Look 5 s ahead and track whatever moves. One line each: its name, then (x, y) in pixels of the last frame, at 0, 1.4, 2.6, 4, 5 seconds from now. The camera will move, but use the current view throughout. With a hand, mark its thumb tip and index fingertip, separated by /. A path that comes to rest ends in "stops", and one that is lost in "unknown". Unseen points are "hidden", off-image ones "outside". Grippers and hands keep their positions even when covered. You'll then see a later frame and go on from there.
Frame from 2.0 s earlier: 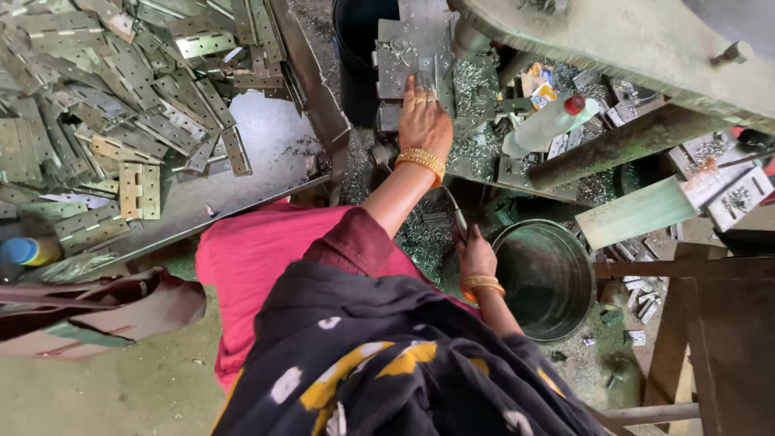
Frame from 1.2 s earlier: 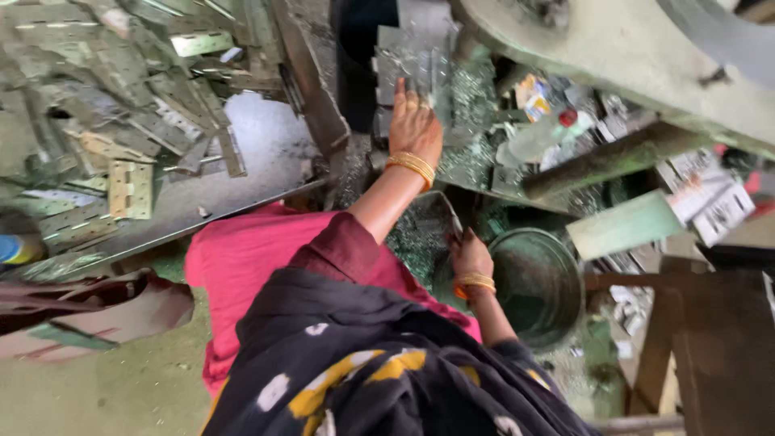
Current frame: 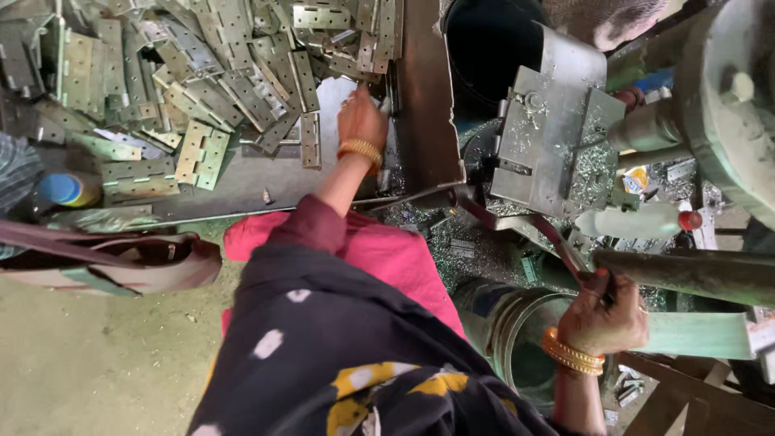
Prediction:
bent metal press lever: (551, 236) (569, 272) (513, 282) (509, 266) (547, 279)
steel hinge: (378, 99) (544, 187) (541, 164) (551, 118) hidden
left hand: (378, 105)/(365, 90) (528, 202)/(532, 166) (532, 200)/(529, 183) (539, 160)/(528, 146) (543, 214)/(529, 199)
right hand: (606, 265)/(607, 266) (559, 270)/(596, 256) (503, 297)/(512, 299) (505, 289)/(512, 288) (540, 287)/(555, 276)

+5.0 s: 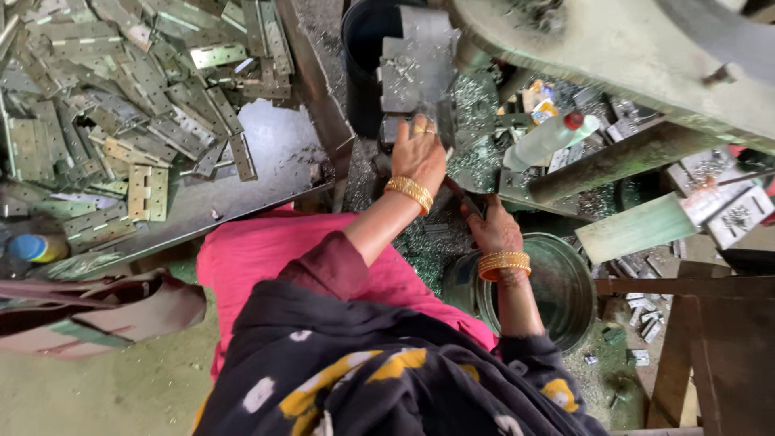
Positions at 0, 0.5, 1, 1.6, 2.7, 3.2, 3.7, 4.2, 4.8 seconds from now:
bent metal press lever: (466, 200) (463, 206) (455, 226) (463, 212) (462, 189) (447, 188) (458, 191) (459, 210) (448, 226)
steel hinge: (436, 121) (433, 97) (428, 93) (432, 76) hidden hidden hidden hidden hidden
steel hinge: (242, 156) (242, 156) (242, 156) (242, 156) (251, 165) (293, 176) (354, 193) (417, 89) (420, 69)
left hand: (446, 147)/(434, 140) (442, 129)/(433, 125) (434, 131)/(429, 121) (435, 119)/(431, 106) (269, 153)/(265, 148) (277, 169)/(275, 160) (358, 188)/(351, 177) (428, 126)/(418, 116) (438, 136)/(427, 129)
right hand: (466, 211)/(479, 199) (459, 224)/(470, 214) (464, 232)/(469, 233) (460, 234)/(469, 238) (497, 195)/(507, 192) (432, 203)/(435, 192) (367, 211)/(364, 187) (462, 224)/(477, 208) (450, 233)/(464, 236)

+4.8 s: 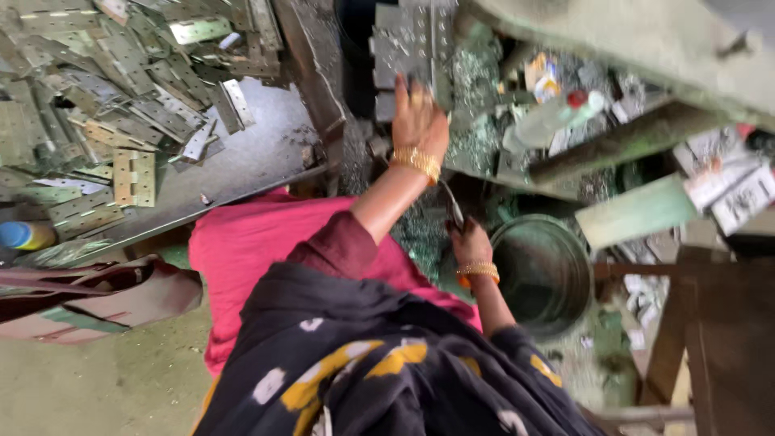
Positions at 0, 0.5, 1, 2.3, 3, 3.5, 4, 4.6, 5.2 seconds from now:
bent metal press lever: (454, 208) (461, 202) (469, 191) (465, 183) (459, 203) (465, 195) (467, 199) (434, 158) (481, 188)
steel hinge: hidden hidden hidden (428, 86) (432, 70) (433, 55) hidden hidden hidden
steel hinge: (234, 105) (234, 105) (234, 105) (234, 105) (234, 105) (234, 105) (234, 105) (240, 112) (456, 112)
steel hinge: hidden hidden hidden hidden hidden hidden (395, 98) (416, 78) (441, 54)
left hand: (444, 115)/(432, 108) (441, 109)/(432, 104) (431, 100)/(427, 89) (441, 128)/(430, 121) (441, 105)/(430, 100) (437, 113)/(428, 105) (385, 101)/(377, 82) (243, 125)/(238, 121) (424, 101)/(435, 87)
right hand: (456, 216)/(469, 218) (462, 216)/(469, 217) (458, 217)/(464, 219) (465, 203)/(474, 190) (457, 213)/(465, 214) (458, 220)/(465, 219) (504, 201)/(519, 188) (492, 162)/(504, 156) (498, 172)/(506, 168)

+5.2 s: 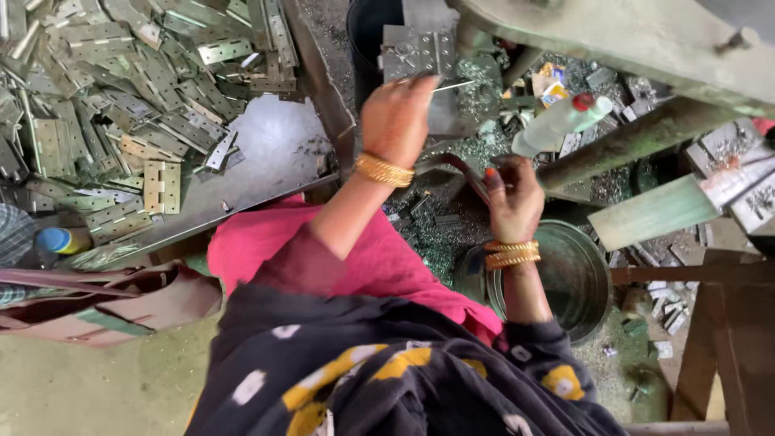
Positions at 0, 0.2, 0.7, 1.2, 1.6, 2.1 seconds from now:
bent metal press lever: (472, 179) (472, 179) (466, 179) (467, 208) (466, 209) (465, 199)
steel hinge: (446, 107) (438, 118) (434, 111) (438, 92) (432, 81) (428, 70)
steel hinge: (436, 55) (436, 55) (436, 55) (443, 40) (436, 32) (426, 26)
left hand: (419, 100)/(429, 87) (444, 123)/(441, 116) (439, 142)/(427, 131) (442, 126)/(437, 125) (439, 110)/(433, 110) (435, 101)/(429, 98)
right hand: (491, 166)/(499, 162) (489, 167)/(497, 159) (473, 174)/(495, 163) (470, 228)/(469, 225) (460, 222)/(467, 225) (468, 222)/(474, 222)

